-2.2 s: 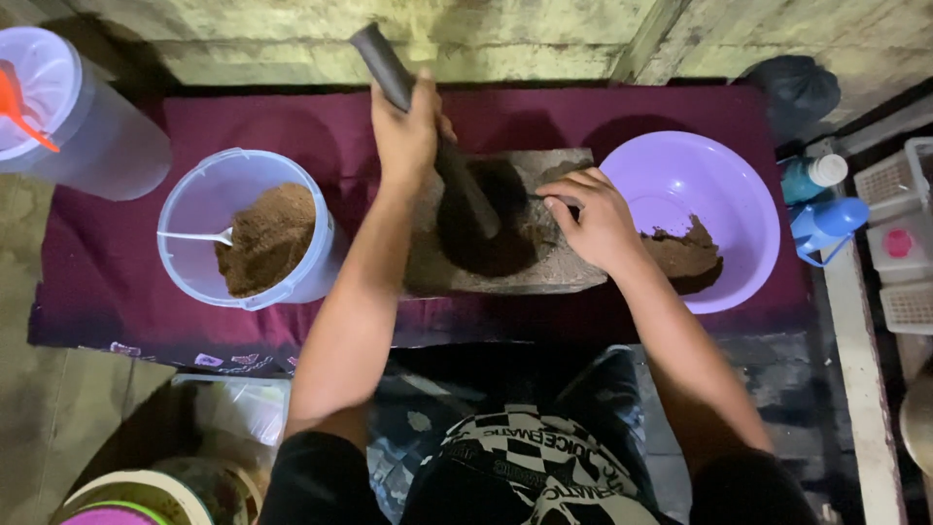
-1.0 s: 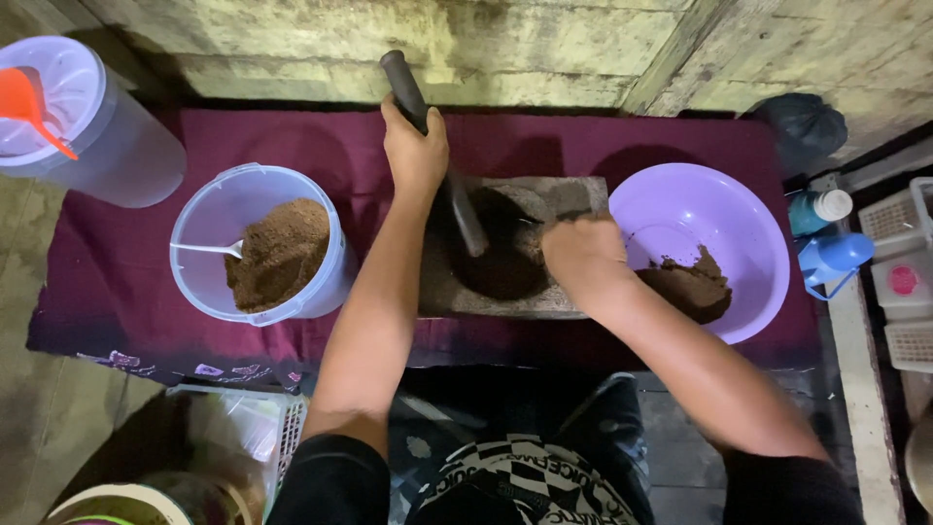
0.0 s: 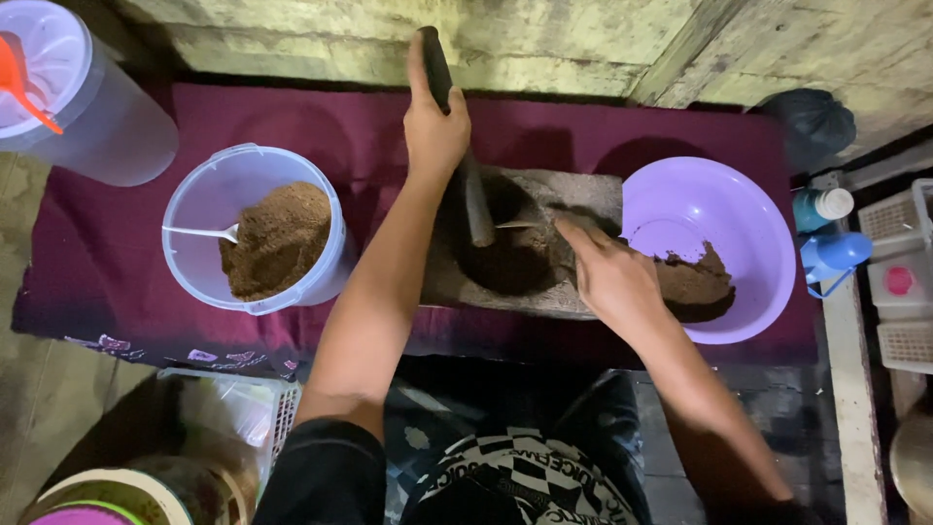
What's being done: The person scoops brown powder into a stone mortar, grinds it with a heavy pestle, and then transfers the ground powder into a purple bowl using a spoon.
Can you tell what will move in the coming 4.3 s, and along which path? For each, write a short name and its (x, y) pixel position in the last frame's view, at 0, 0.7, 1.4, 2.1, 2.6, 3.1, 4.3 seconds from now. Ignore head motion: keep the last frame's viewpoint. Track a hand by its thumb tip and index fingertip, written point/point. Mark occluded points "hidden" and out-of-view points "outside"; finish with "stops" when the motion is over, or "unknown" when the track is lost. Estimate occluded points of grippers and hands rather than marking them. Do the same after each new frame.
metal spoon: (534, 223) (531, 231) (533, 235) (536, 236) (550, 212) (544, 236) (556, 225)
left hand: (450, 90)/(417, 36) (447, 89)/(442, 45) (455, 94)/(453, 54) (462, 90)/(413, 42) (465, 93)/(404, 58) (466, 93)/(396, 56) (456, 92)/(444, 63)
right hand: (586, 253)/(554, 218) (585, 260)/(545, 224) (583, 264)/(549, 230) (596, 272)/(551, 229) (599, 245)/(570, 209) (599, 264)/(558, 225) (598, 267)/(580, 217)

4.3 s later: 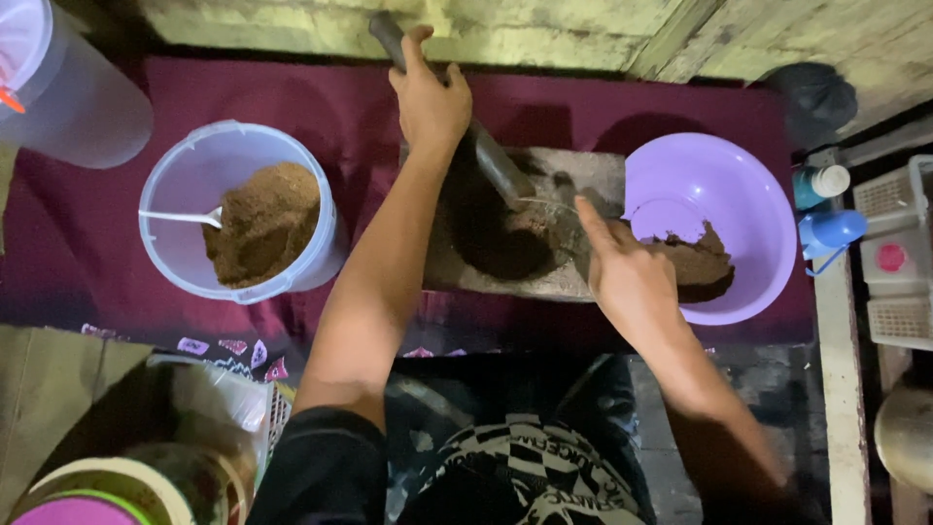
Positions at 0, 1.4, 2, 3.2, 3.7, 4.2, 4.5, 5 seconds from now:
left hand: (447, 63)/(433, 31) (441, 68)/(443, 42) (450, 63)/(452, 39) (454, 67)/(454, 52) (454, 65)/(451, 49) (426, 63)/(412, 20) (415, 49)/outside (431, 45)/(396, 3)
right hand: (597, 249)/(579, 196) (603, 228)/(570, 181) (609, 240)/(572, 197) (615, 231)/(576, 189) (612, 232)/(571, 191) (570, 218)/(573, 220) (535, 196)/(556, 193) (538, 182)/(528, 185)

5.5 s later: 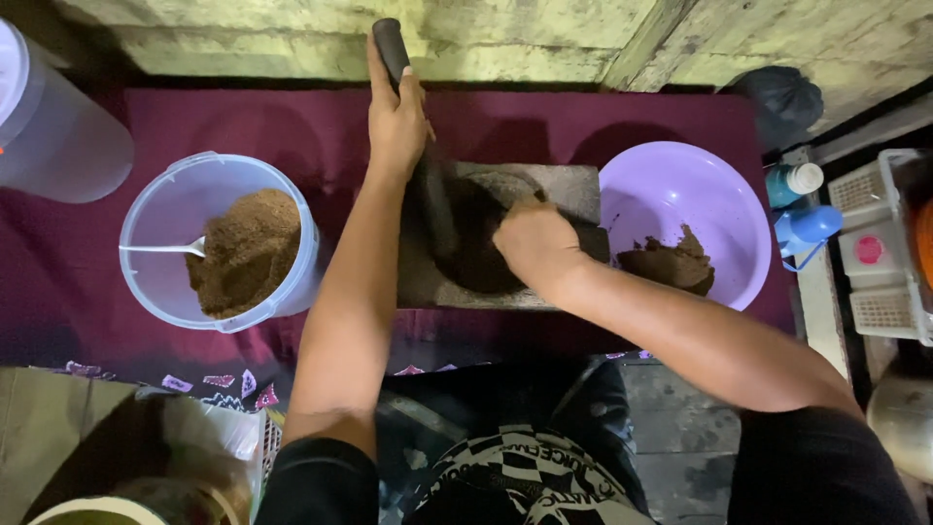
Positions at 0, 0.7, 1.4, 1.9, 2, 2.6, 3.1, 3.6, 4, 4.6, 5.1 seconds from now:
metal spoon: hidden hidden (496, 241) (520, 215) (512, 208) (504, 216) (500, 200) (519, 205) (536, 270) (524, 201) hidden
left hand: (406, 70)/(368, 33) (407, 73)/(371, 31) (411, 73)/(393, 40) (408, 74)/(392, 41) (408, 72)/(392, 39) (409, 74)/(386, 41) (410, 72)/(398, 49) (409, 72)/(392, 41) (410, 74)/(397, 42) (411, 72)/(395, 42) (411, 71)/(403, 46)
right hand: (527, 231)/(530, 238) (539, 236)/(542, 249) (536, 249)/(514, 258) (537, 213)/(553, 216) (538, 212)/(533, 207) (538, 213)/(538, 218) (545, 210)/(525, 193) (567, 220)/(530, 209) (567, 271)/(555, 272) (578, 213)/(555, 202) (542, 247)/(545, 260)

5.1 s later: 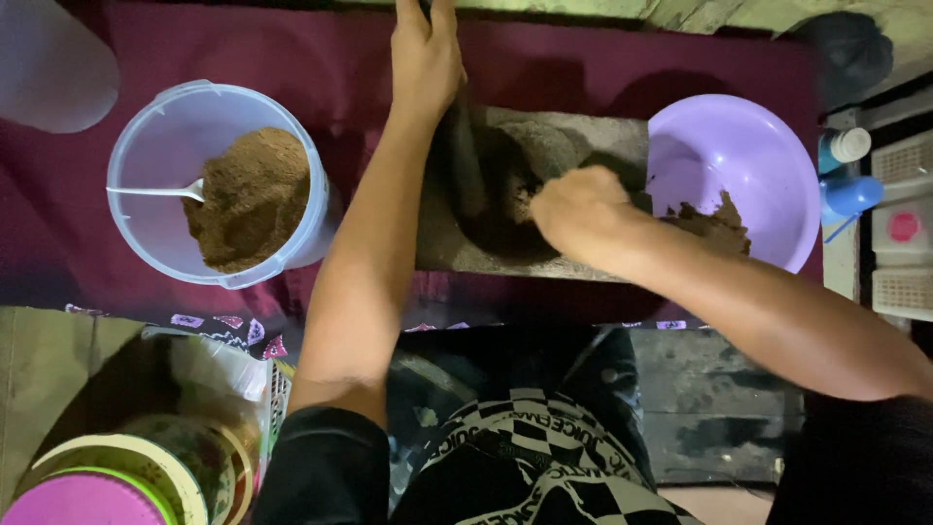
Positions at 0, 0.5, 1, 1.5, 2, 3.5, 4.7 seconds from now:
metal spoon: hidden hidden hidden (543, 197) (543, 211) (565, 221) (550, 178)
right hand: (574, 214)/(576, 228) (589, 210)/(528, 186) (586, 162)/(545, 144) (622, 207)/(557, 180) (572, 214)/(544, 201) (625, 225)/(607, 229) (581, 198)/(583, 206)

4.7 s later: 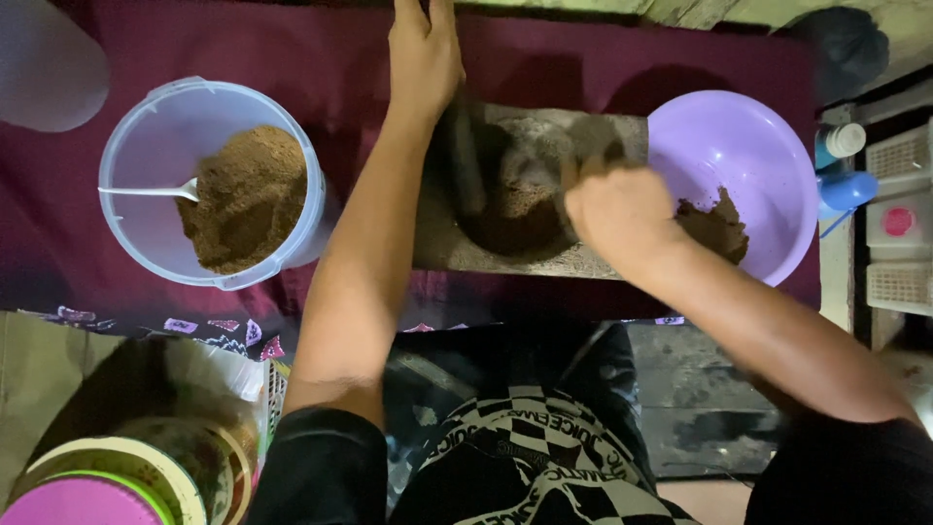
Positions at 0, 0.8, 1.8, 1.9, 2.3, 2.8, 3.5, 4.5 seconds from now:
metal spoon: (551, 175) (562, 191) (530, 232) (537, 229) (565, 216) (556, 186) hidden (554, 165)
left hand: outside outside/(448, 33) outside/(449, 50) outside/(454, 43) outside/(449, 56) outside/(447, 56) outside/(449, 46) (442, 4)/(449, 55)
right hand: (583, 195)/(585, 204) (606, 205)/(620, 224) (557, 211)/(580, 234) (546, 210)/(550, 222) (609, 205)/(604, 226) (590, 178)/(591, 183) (601, 160)/(567, 129) (590, 171)/(584, 159)

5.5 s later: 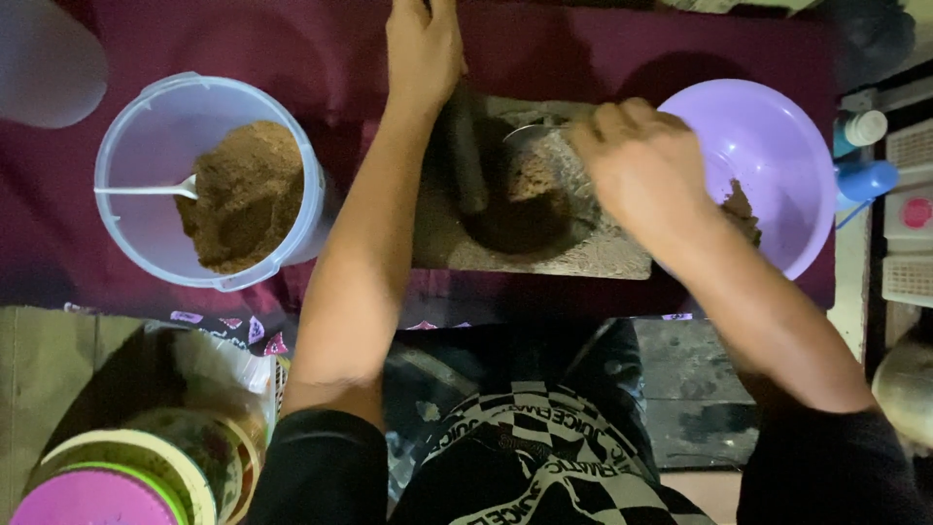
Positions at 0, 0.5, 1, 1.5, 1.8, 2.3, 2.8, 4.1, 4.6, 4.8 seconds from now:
long dark pestle: (449, 88) (446, 79) (457, 76) (543, 72) (563, 74) (518, 73) stops
metal spoon: (548, 127) (578, 147) stops
purple plastic bowl: (739, 182) (739, 182) (739, 182) (739, 182) (739, 182) (739, 193) (713, 183) (794, 207) (815, 212) (815, 212)
left hand: outside/(449, 10) outside outside (570, 10)/outside (589, 65)/(571, 8) (529, 63)/outside (675, 308)/(690, 289) (714, 247)/(671, 209) (595, 310)/(606, 286) (492, 321)/(506, 294)
right hand: (600, 151)/(584, 140) (605, 175)/(616, 139) (633, 192)/(652, 139) (628, 190)/(649, 137) (632, 192)/(652, 139) (808, 234)/(809, 210) (804, 246)/(852, 227) (838, 280)/(915, 259) (745, 263)/(769, 227) (687, 260)/(696, 209)

